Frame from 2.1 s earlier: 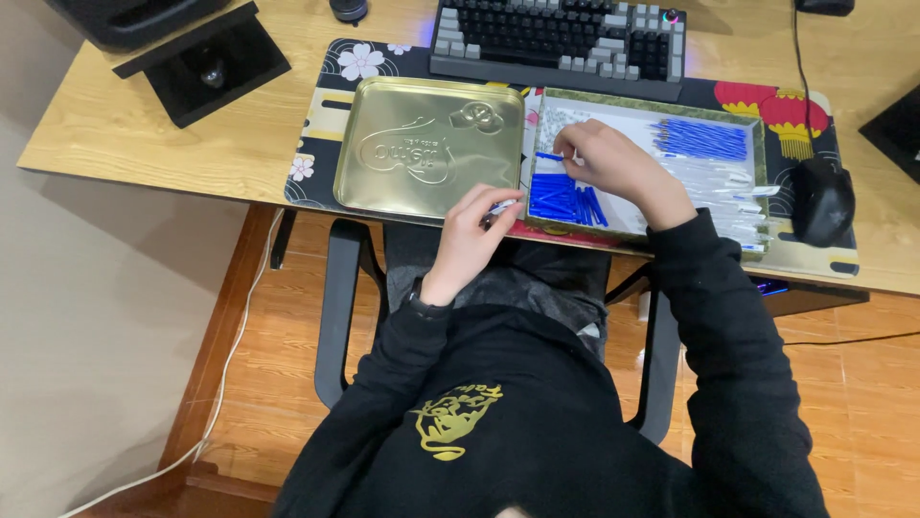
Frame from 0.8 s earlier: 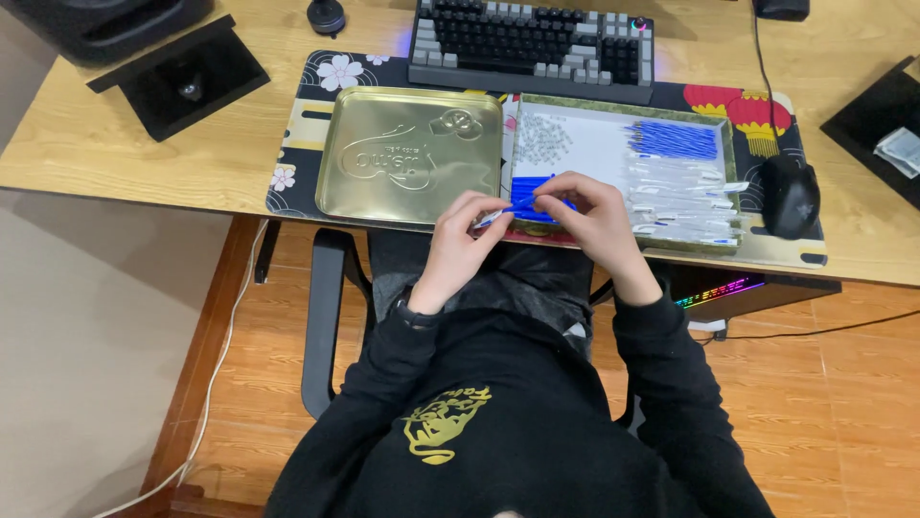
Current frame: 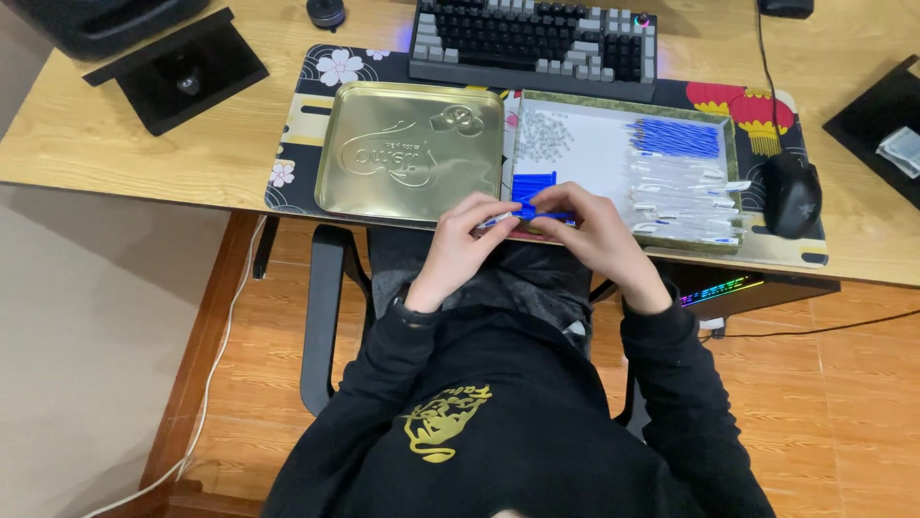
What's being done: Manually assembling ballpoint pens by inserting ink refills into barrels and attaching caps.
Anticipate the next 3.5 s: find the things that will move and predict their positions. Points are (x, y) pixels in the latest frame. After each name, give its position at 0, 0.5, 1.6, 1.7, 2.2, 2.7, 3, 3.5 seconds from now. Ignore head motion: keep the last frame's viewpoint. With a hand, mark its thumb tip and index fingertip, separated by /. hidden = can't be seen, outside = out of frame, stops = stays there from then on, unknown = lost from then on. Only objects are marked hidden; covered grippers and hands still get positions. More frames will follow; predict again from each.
clear pen barrel with white clip: (493, 222) (500, 237) (499, 231) (497, 228) (468, 198) (471, 209) (461, 204) (481, 212)
blue plastic pen insert: (540, 214) (526, 233) (524, 225) (521, 222) (475, 186) (462, 167) (434, 156) (454, 165)
left hand: (514, 221)/(521, 207) (523, 237)/(533, 225) (523, 231)/(528, 217) (522, 227)/(526, 212) (476, 192)/(492, 192) (467, 185)/(480, 159) (447, 179)/(459, 150) (478, 191)/(471, 161)
right hand: (535, 220)/(530, 195) (532, 234)/(526, 228) (534, 229)/(524, 220) (533, 235)/(520, 217) (846, 150)/(831, 139) (772, 187)/(795, 160) (771, 187)/(802, 158) (832, 156)/(848, 139)

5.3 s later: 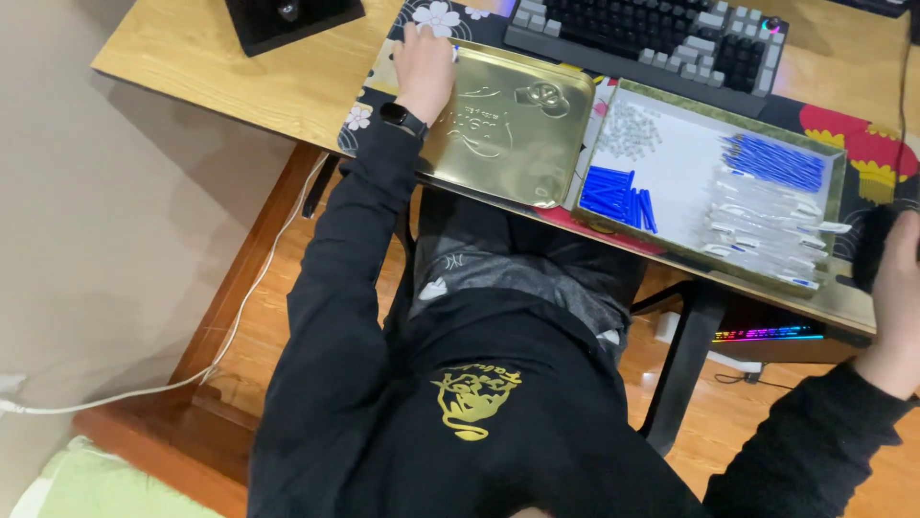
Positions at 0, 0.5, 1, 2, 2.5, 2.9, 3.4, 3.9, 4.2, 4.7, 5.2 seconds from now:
clear pen barrel with white clip: (453, 55) (442, 54) (440, 63) (434, 86) stops
clear pen barrel with white clip: hidden hidden hidden (651, 183) (519, 163) (541, 189) (553, 193) (572, 208) (570, 209) (579, 210) (581, 209)
left hand: (441, 58)/(441, 55) (439, 65)/(436, 35) (466, 52)/(462, 21) (631, 201)/(642, 177) (537, 176)/(539, 167) (548, 186)/(552, 172) (571, 198)/(578, 179) (587, 214)/(596, 199) (588, 215)/(598, 200) (592, 219)/(604, 203) (593, 220)/(605, 205)

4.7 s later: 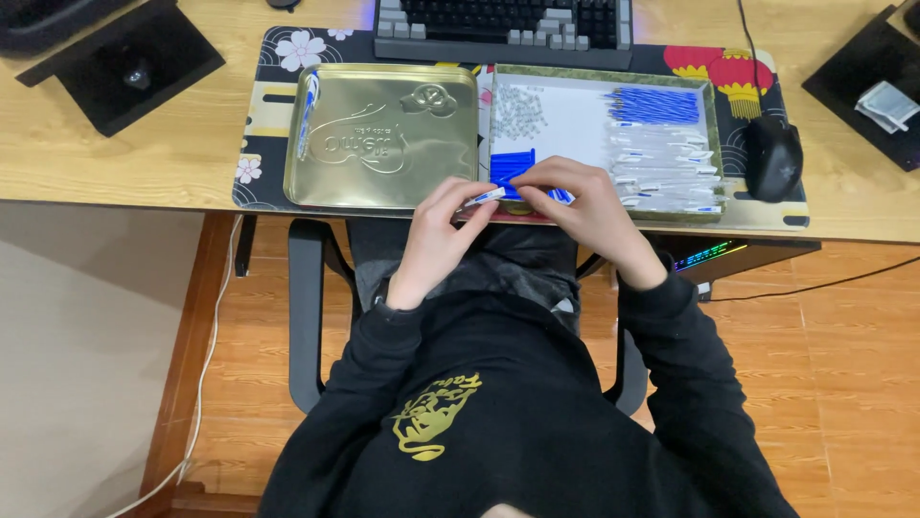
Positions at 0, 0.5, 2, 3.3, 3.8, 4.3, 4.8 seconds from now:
black computer mouse: (773, 157) (773, 157) (784, 151) (765, 136) (766, 131) (775, 140) (775, 140)
clear pen barrel with white clip: (479, 200) (481, 199) (477, 198) (483, 199) (480, 198) (446, 126) (461, 151)
left hand: (493, 205)/(499, 187) (495, 205)/(501, 188) (490, 203)/(497, 186) (495, 207)/(502, 191) (493, 203)/(500, 188) (423, 96)/(410, 87) (446, 124)/(438, 105)
right hand: (520, 188)/(509, 180) (554, 183)/(550, 175) (772, 151)/(801, 121) (753, 132)/(771, 105) (756, 119)/(789, 96) (681, 98)/(679, 100) (654, 96)/(659, 96)

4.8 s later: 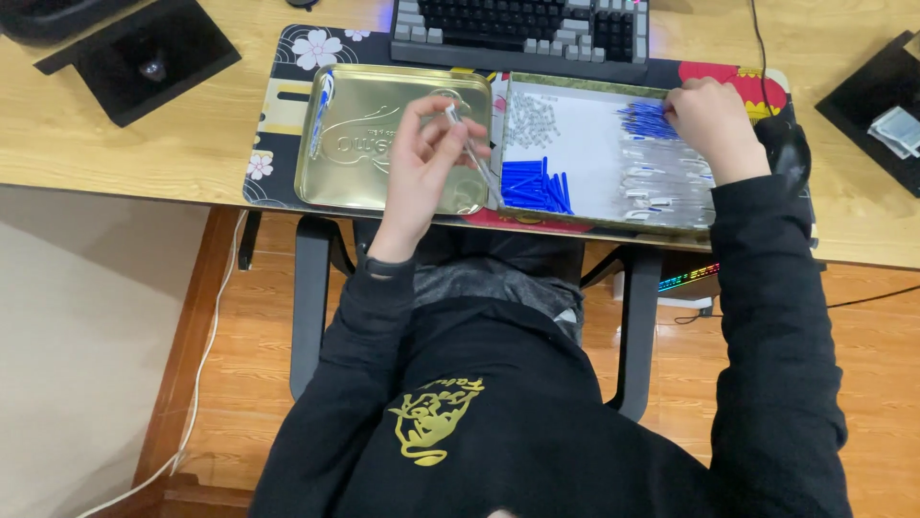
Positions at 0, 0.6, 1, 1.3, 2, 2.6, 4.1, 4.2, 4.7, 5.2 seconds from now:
clear pen barrel with white clip: (476, 155) (479, 207) (497, 229) (498, 225) (495, 220) (460, 201) (504, 240) stops
blue ink refill: (667, 109) (596, 176) (567, 220) (562, 222) (530, 214) hidden hidden hidden hidden hidden
blue plastic pen insert: hidden hidden hidden hidden hidden (566, 192) (541, 228) (539, 228) (533, 232) (530, 232)
left hand: (463, 128)/(456, 109) (497, 205)/(507, 188) (522, 228)/(529, 221) (518, 224)/(525, 216) (513, 221)/(520, 212) (483, 198)/(488, 176) (533, 237)/(537, 224) (531, 238)/(534, 224) (531, 239)/(535, 223) (524, 235)/(535, 204)
right hand: (666, 109)/(671, 109) (607, 183)/(595, 175) (580, 219)/(564, 217) (574, 220)/(558, 218) (568, 214)/(548, 175) (564, 174)/(567, 179) (553, 222)/(558, 214) (554, 223)/(559, 215) (539, 228)/(546, 223) (532, 232)/(532, 225)

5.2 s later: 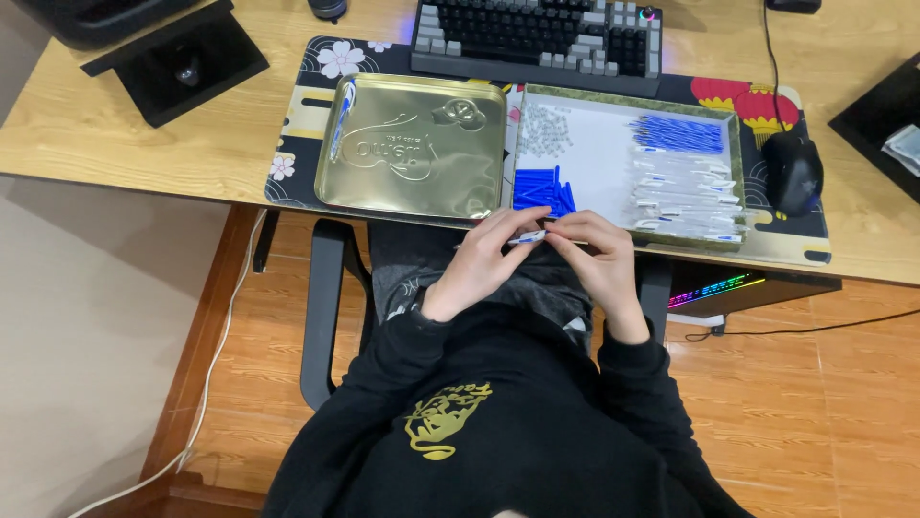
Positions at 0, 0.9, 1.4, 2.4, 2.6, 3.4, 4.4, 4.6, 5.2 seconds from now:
clear pen barrel with white clip: (522, 239) (532, 238) (420, 138) (372, 106) (374, 115) hidden (344, 129) stops
blue plastic pen insert: (543, 235) (556, 238) (435, 120) (339, 109) hidden hidden hidden hidden hidden
left hand: (538, 237)/(549, 206) (539, 242)/(546, 231) (422, 150)/(420, 134) (356, 112)/(352, 101) (359, 130)/(368, 117) (346, 125)/(351, 134) (392, 150)/(395, 139) (439, 170)/(445, 157) (509, 206)/(513, 196)
right hand: (545, 235)/(546, 227) (564, 231)/(547, 230) (653, 226)/(628, 212) (776, 179)/(806, 150) (774, 173)/(807, 139) (771, 178)/(799, 151) (718, 180)/(716, 174) (682, 202)/(680, 184) (658, 145)/(658, 149)

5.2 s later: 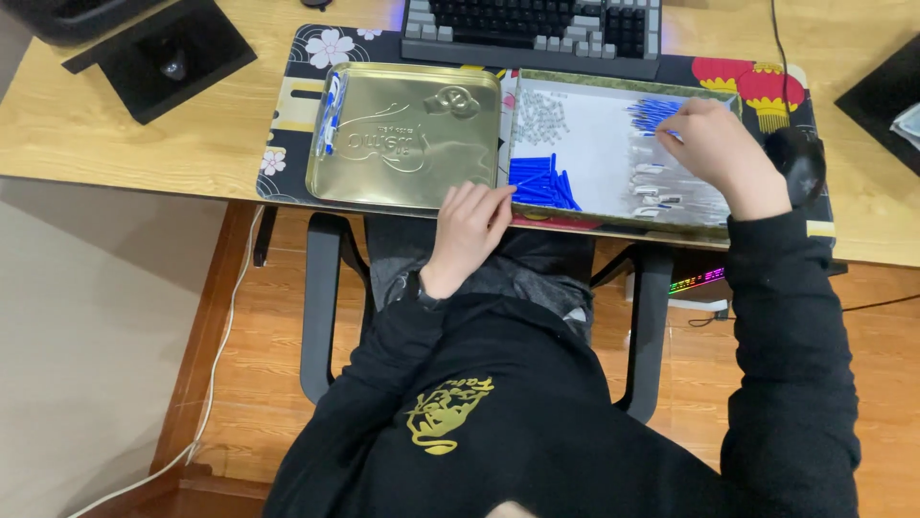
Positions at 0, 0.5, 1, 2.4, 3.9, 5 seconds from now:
clear pen barrel with white clip: hidden hidden (697, 140) (515, 216) (510, 209) (515, 227)
left hand: (508, 200)/(512, 189) (506, 199)/(510, 190) (506, 200)/(512, 191) (492, 190)/(509, 183) (520, 208)/(533, 194) (534, 223)/(545, 209)
right hand: (661, 133)/(661, 137) (668, 141)/(669, 130) (668, 142)/(670, 121) (565, 176)/(560, 162) (619, 109)/(627, 106) (606, 142)/(614, 143)

